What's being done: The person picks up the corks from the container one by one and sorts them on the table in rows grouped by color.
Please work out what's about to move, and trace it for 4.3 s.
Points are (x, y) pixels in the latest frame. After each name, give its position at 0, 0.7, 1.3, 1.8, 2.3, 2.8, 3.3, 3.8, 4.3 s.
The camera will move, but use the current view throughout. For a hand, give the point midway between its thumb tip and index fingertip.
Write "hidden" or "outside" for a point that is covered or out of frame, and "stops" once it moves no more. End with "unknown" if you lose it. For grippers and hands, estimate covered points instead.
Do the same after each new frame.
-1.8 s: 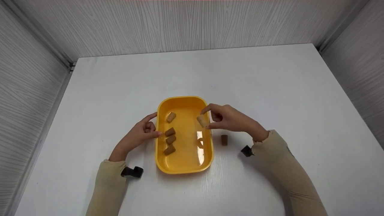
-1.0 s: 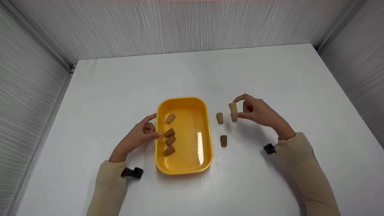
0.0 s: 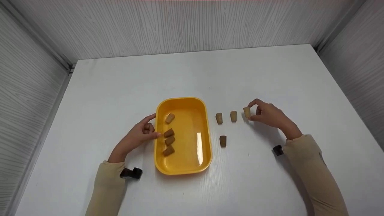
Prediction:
right hand: (247, 110) (245, 113) (247, 113) (249, 108) (242, 104) (220, 109) (199, 116) (185, 124) (172, 134)

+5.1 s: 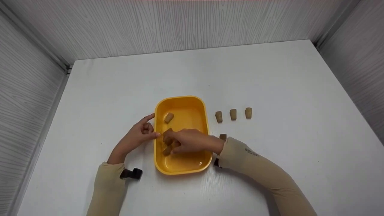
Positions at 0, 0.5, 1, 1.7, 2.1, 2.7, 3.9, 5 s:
dark brown cork: (167, 151) (168, 151) (172, 155) (170, 157) (170, 157) (167, 161) (172, 151) (209, 122)
right hand: (165, 145) (166, 149) (170, 152) (170, 150) (169, 152) (169, 158) (172, 148) (208, 121)

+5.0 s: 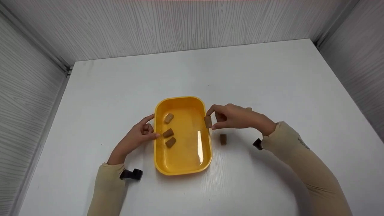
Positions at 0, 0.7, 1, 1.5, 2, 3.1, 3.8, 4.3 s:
dark brown cork: (208, 122) (234, 126) (238, 130) (239, 135) (239, 137) (238, 138) hidden hidden
right hand: (207, 121) (233, 125) (237, 129) (239, 134) (238, 135) (224, 128) (197, 129) (179, 131)

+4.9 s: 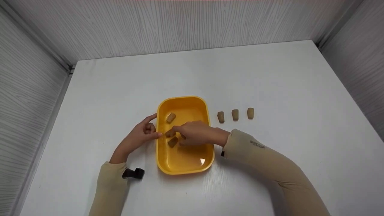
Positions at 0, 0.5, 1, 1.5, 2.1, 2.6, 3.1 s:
dark brown cork: (173, 142) (173, 142) (173, 144) (174, 148) (175, 148) (180, 144) (187, 138)

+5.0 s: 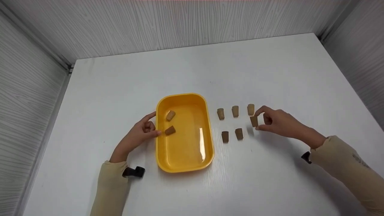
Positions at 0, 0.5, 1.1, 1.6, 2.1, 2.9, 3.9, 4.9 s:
dark brown cork: (254, 121) (254, 130) stops
right hand: (253, 120) (255, 129) (255, 130) (254, 127) (242, 118) (201, 122) (164, 124) (166, 129)

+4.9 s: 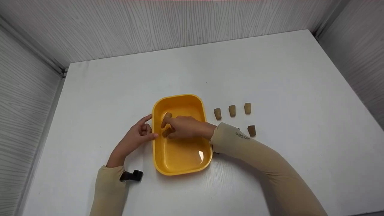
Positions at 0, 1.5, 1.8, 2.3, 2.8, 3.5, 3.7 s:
dark brown cork: (167, 133) (169, 140) (168, 140) (166, 141) (165, 141) (166, 134) (171, 129)
right hand: (163, 131) (168, 136) (166, 136) (164, 139) (164, 139) (166, 131) (168, 127)

